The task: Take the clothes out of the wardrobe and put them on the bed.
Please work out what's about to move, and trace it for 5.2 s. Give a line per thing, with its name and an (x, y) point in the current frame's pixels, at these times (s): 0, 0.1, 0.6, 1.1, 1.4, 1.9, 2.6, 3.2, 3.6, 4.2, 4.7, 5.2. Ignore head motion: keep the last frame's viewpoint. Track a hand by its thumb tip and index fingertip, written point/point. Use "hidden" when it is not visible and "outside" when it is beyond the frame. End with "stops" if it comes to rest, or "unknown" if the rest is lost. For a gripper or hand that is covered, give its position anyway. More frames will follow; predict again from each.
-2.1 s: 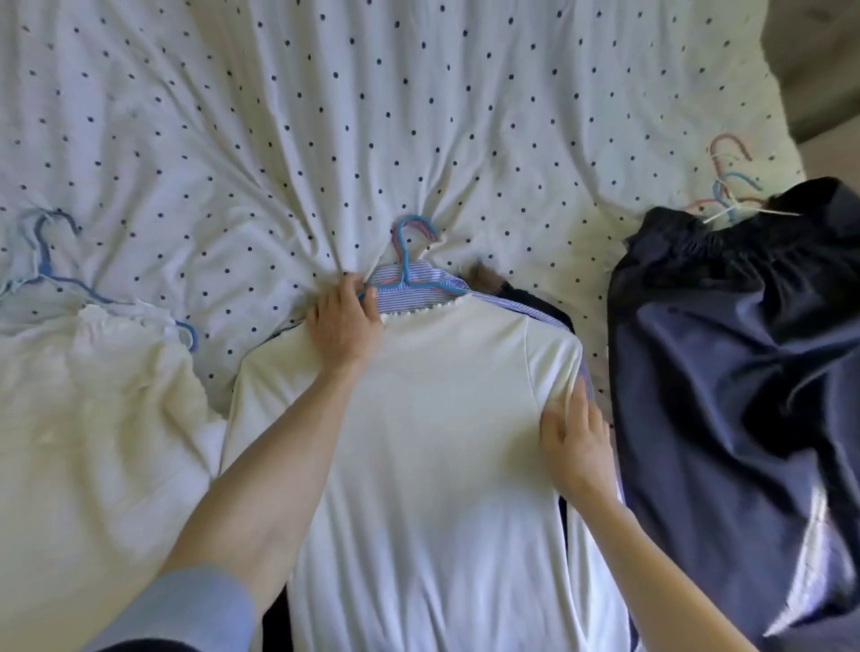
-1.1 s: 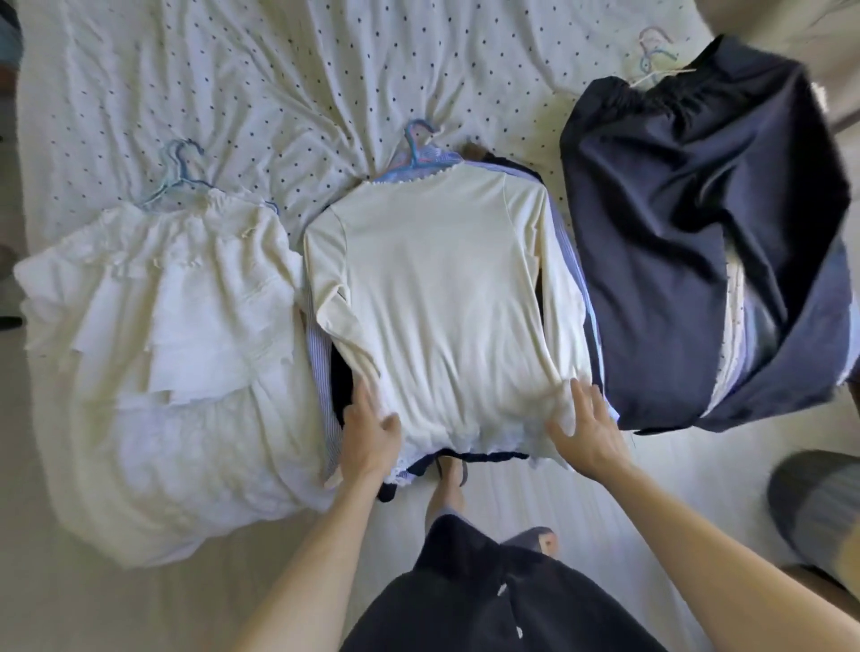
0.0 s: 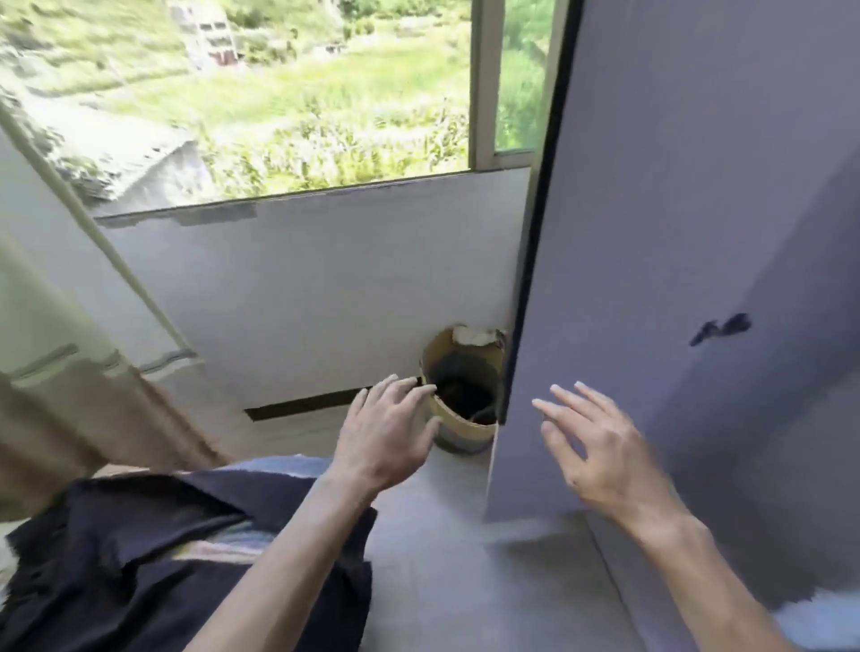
light blue knit sweater on hanger: hidden hidden outside outside outside outside outside outside (841, 554) (454, 514) (338, 621) outside
left hand: (438, 417)/(434, 381) (501, 398)/(497, 364) (781, 391)/(807, 362) outside outside outside outside outside (823, 482)/(851, 466) (438, 498)/(442, 492) (306, 620)/(311, 618) outside
right hand: (548, 427)/(536, 405) (619, 424)/(608, 400) outside unknown

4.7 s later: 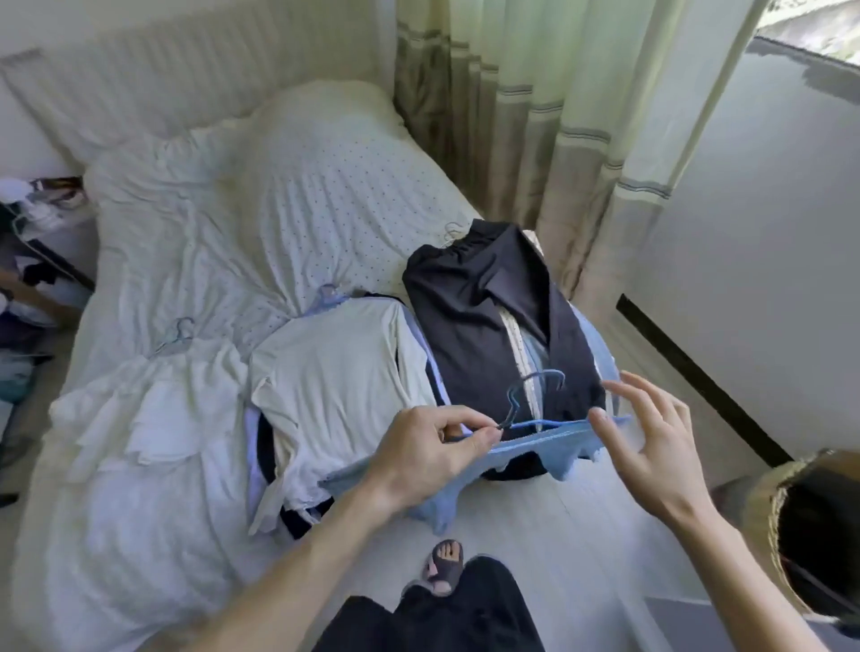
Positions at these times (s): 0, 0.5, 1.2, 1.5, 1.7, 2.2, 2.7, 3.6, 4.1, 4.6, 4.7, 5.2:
light blue knit sweater on hanger: (504, 460) (344, 492) (302, 349) (304, 351) (313, 357) (315, 362) stops
left hand: (496, 433)/(498, 436) (312, 327)/(312, 332) (268, 269)/(274, 267) (283, 286)/(288, 285) (291, 302)/(296, 299) (302, 316)/(303, 318) (327, 366)/(329, 356) outside unknown
right hand: (596, 414)/(597, 389) (455, 384)/(465, 409) (367, 324)/(375, 329) (367, 321)/(372, 323) (367, 328)/(368, 333) (361, 360)/(378, 344) (386, 373)/(388, 376) outside unknown

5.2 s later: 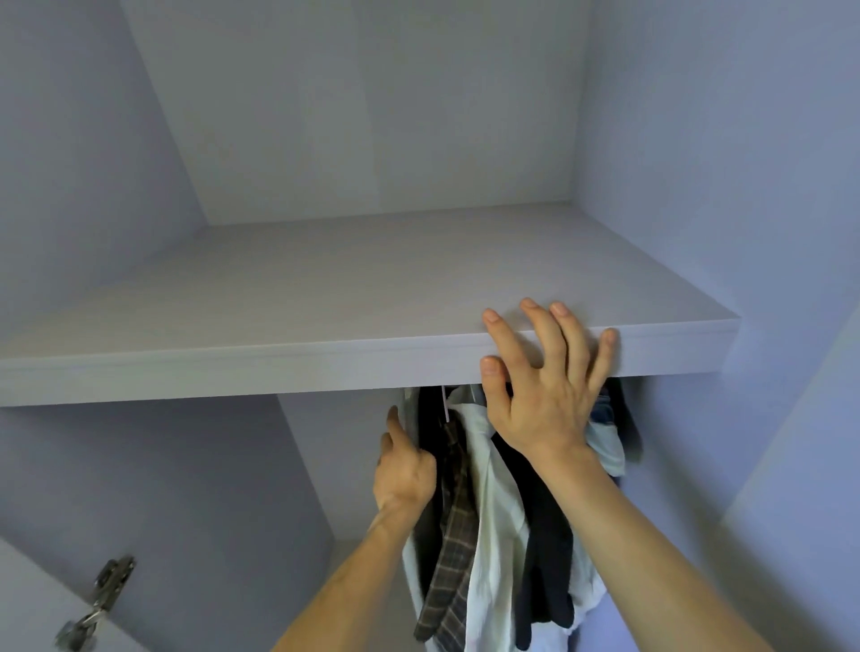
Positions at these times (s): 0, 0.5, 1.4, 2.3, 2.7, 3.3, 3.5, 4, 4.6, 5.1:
gray knit sweater on hanger: (414, 544) (386, 554) (351, 538) hidden hidden hidden hidden hidden hidden hidden
left hand: (412, 455)/(388, 412) (400, 437)/(380, 413) (309, 466)/(317, 449) unknown
right hand: (494, 349)/(495, 304) (492, 347)/(495, 305) (493, 360)/(511, 315) unknown

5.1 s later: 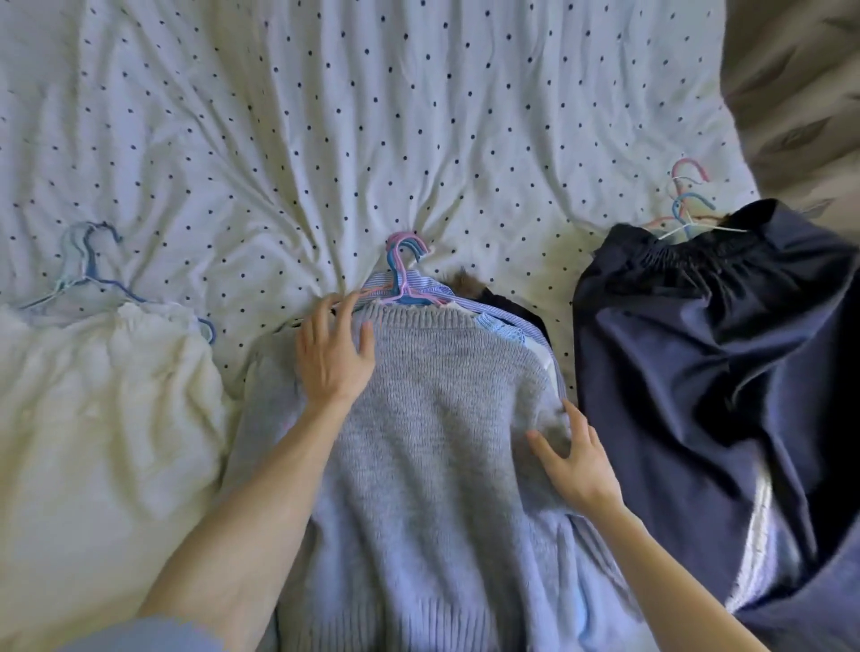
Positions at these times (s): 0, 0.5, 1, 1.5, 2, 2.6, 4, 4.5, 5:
gray knit sweater on hanger: (423, 470) (413, 437) (413, 456) (417, 424) (413, 447) (458, 389) stops
left hand: (365, 327)/(353, 302) outside/(241, 647) outside outside/(292, 618) outside/(284, 649) outside unknown
right hand: (529, 429)/(563, 405) (592, 601)/(613, 601) outside outside/(553, 624) outside/(565, 648) unknown

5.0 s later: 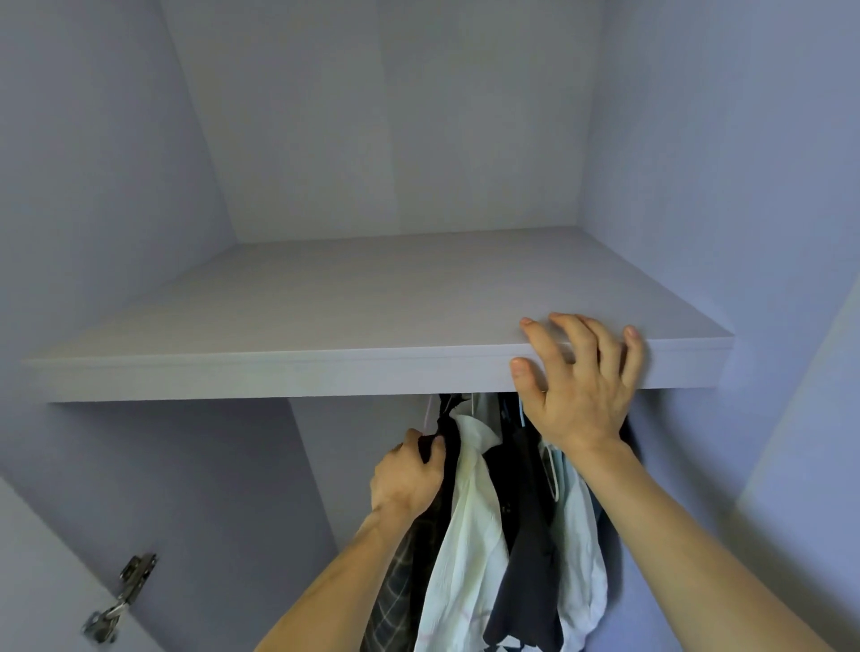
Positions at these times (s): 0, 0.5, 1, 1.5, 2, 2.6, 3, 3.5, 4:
dark plaid pleated skirt on hanger: (396, 585) (400, 553) (337, 636) outside hidden hidden hidden hidden hidden
left hand: (434, 440)/(423, 444) (393, 420)/(381, 389) (264, 637)/(260, 586) unknown
right hand: (525, 346)/(535, 313) (524, 347)/(536, 319) (447, 432)/(472, 387) outside unknown

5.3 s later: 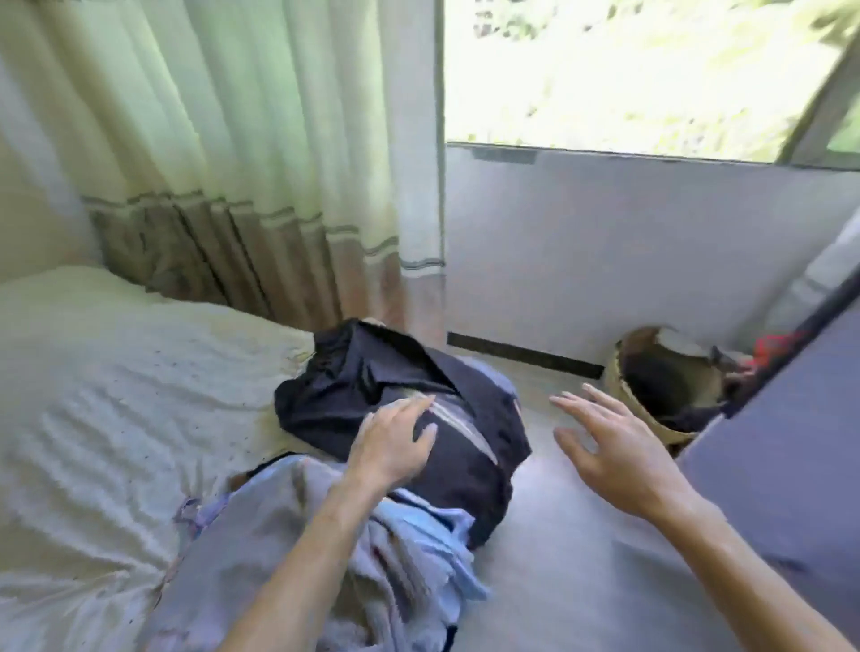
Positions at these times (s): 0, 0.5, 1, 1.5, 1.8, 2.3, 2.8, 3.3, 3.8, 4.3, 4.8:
white skirt on wire hanger: hidden outside outside outside outside outside outside outside (749, 513) (465, 496) outside
left hand: (433, 426)/(433, 394) outside outside unknown
right hand: (557, 429)/(551, 396) outside unknown

